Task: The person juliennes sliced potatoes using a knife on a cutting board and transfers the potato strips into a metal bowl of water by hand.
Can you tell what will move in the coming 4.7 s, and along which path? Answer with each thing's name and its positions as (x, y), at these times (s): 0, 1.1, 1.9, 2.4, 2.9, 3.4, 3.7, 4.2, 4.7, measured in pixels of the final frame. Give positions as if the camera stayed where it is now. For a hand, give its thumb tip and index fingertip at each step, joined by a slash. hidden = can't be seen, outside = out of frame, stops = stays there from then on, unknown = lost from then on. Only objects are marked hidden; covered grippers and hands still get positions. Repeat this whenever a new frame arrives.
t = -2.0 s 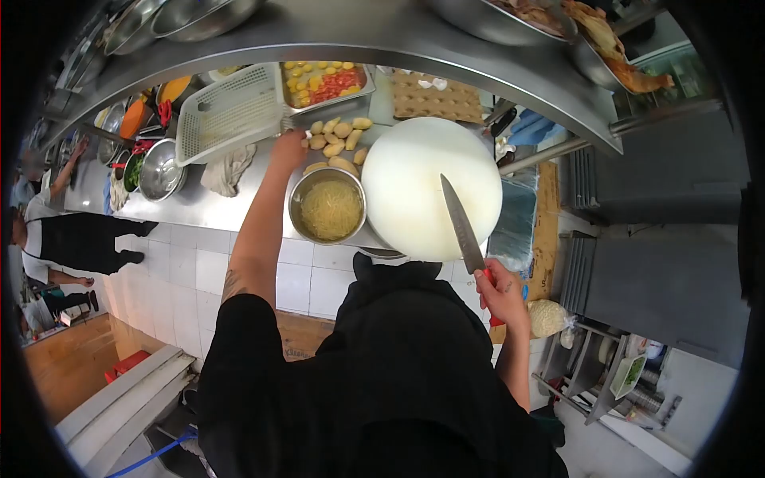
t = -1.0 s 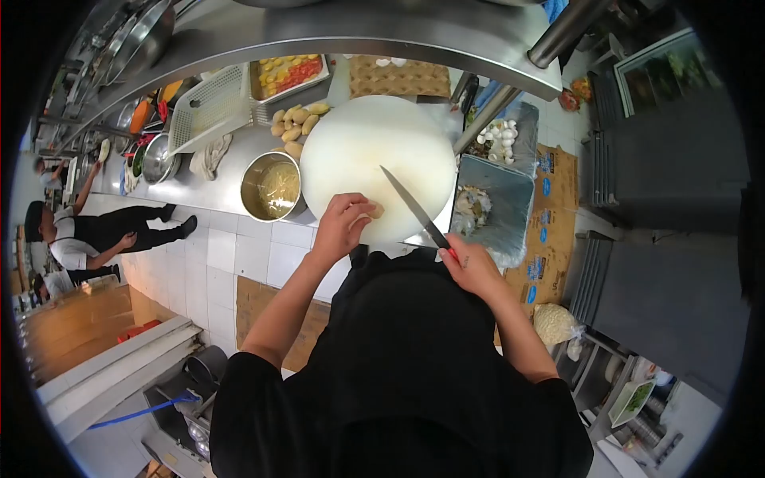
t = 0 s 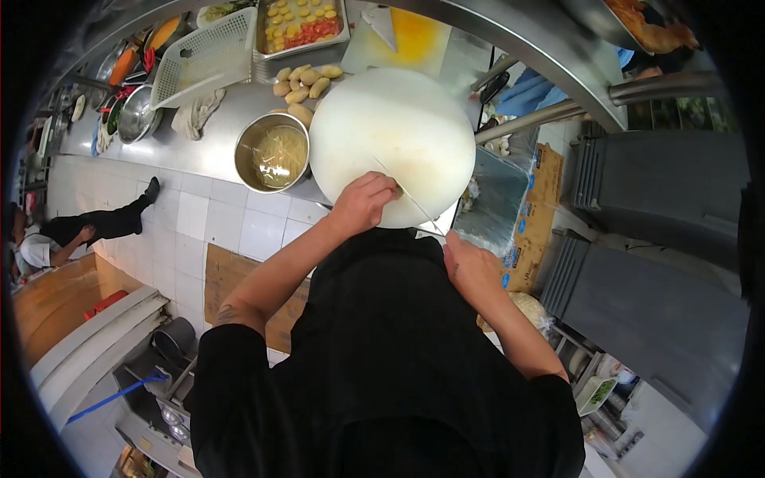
chef's knife with red handle: (418, 207) (413, 202) (407, 195) (400, 187) (409, 196) (399, 186) (414, 205) (405, 200) (399, 190)
right hand: (446, 249)/(452, 246) (439, 239)/(444, 234) (430, 231)/(436, 224) (422, 227)/(428, 224) (429, 235)/(437, 231) (416, 220)/(425, 219) (436, 244)/(448, 243) (429, 238)/(436, 236) (418, 226)/(427, 224)

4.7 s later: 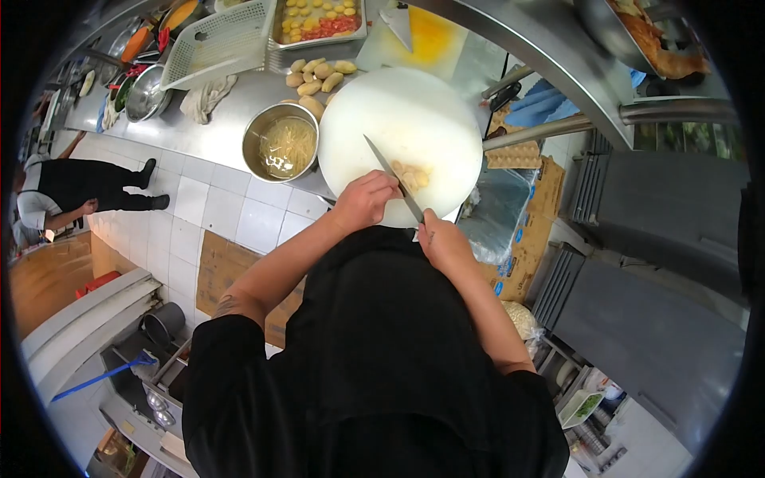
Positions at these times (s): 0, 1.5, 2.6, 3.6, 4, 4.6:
chef's knife with red handle: (404, 190) (420, 209) (416, 206) (419, 211) (421, 214) (402, 195)
right hand: (421, 227)/(429, 225) (445, 248)/(453, 248) (439, 247)/(446, 244) (443, 250)/(451, 248) (443, 251)/(450, 251) (421, 230)/(429, 228)

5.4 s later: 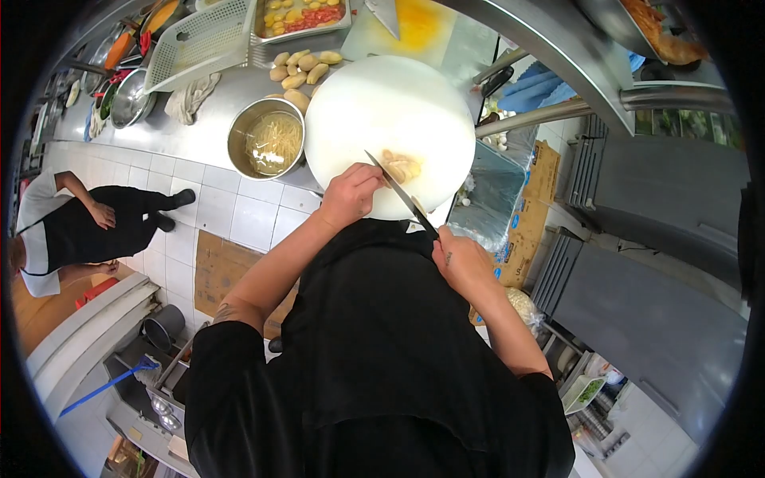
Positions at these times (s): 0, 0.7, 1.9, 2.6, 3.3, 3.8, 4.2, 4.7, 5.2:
chef's knife with red handle: (411, 206) (396, 189) (410, 205) (399, 191) (401, 195) (399, 194) (400, 193) (413, 208) (409, 206)
right hand: (435, 244)/(444, 243) (419, 226)/(426, 223) (435, 245)/(443, 245) (419, 228)/(428, 227) (424, 231)/(429, 228) (422, 233)/(425, 228) (422, 230)/(428, 226) (434, 247)/(442, 246) (432, 245)/(439, 244)

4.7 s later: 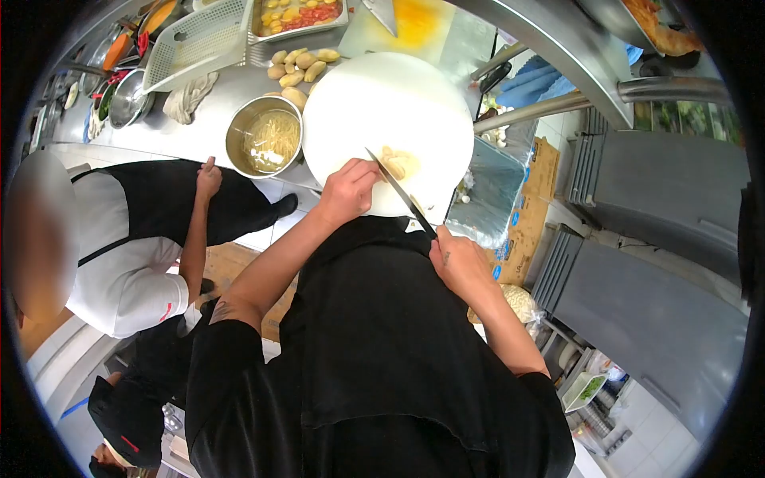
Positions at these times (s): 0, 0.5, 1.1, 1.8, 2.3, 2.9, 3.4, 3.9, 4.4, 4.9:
chef's knife with red handle: (411, 204) (408, 202) (400, 192) (410, 203) (408, 204) (400, 196) (416, 192) (405, 185) (438, 122) (442, 132)
small yellow potato (whole or sliced): (384, 172) (385, 173) (384, 172) (384, 171) (384, 172) (385, 170) (393, 173) (397, 185) (400, 171) (395, 170)
left hand: (366, 181)/(379, 176) (366, 183)/(377, 177) (365, 182)/(377, 177) (364, 180)/(376, 177) (365, 182)/(377, 176) (365, 182)/(377, 178) (372, 177)/(379, 174) (388, 197)/(402, 193) (385, 159)/(391, 155) (367, 178)/(374, 165)
right hand: (433, 243)/(442, 242) (431, 242)/(438, 240) (422, 229)/(429, 226) (433, 241)/(441, 241) (429, 241)/(438, 242) (416, 230)/(424, 230) (431, 230)/(438, 216) (425, 235)/(433, 213) (437, 158)/(448, 141) (414, 183)/(416, 180)

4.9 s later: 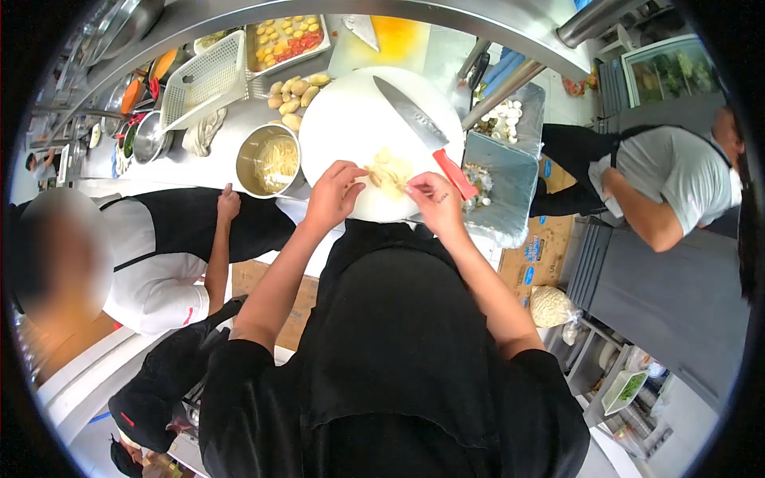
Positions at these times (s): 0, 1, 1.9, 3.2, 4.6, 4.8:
right hand: (408, 186)/(410, 183) (414, 177)/(416, 173) (394, 178)/(396, 173) (392, 150)/(380, 147) (383, 186)/(385, 179) (381, 185)/(381, 182)

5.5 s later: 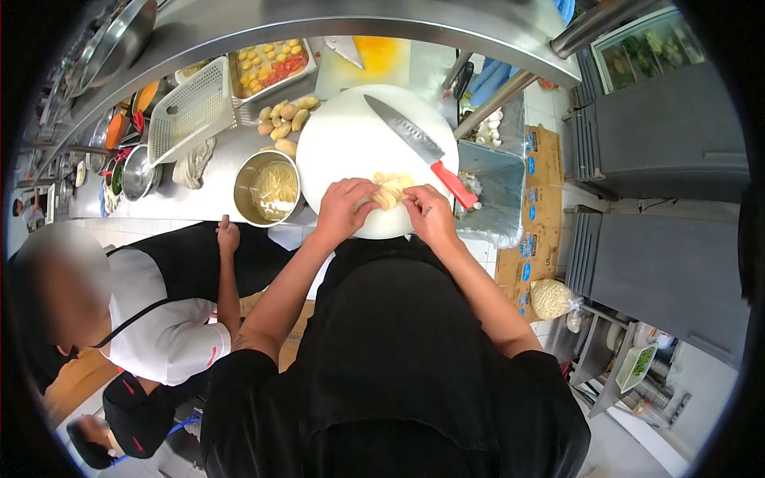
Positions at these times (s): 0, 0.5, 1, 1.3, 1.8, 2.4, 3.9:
right hand: (406, 203)/(408, 195) (403, 197)/(409, 195) (405, 197)/(408, 194) (408, 195)/(411, 193) (416, 182)/(419, 181) (410, 181)/(407, 174) (396, 188)/(399, 181)

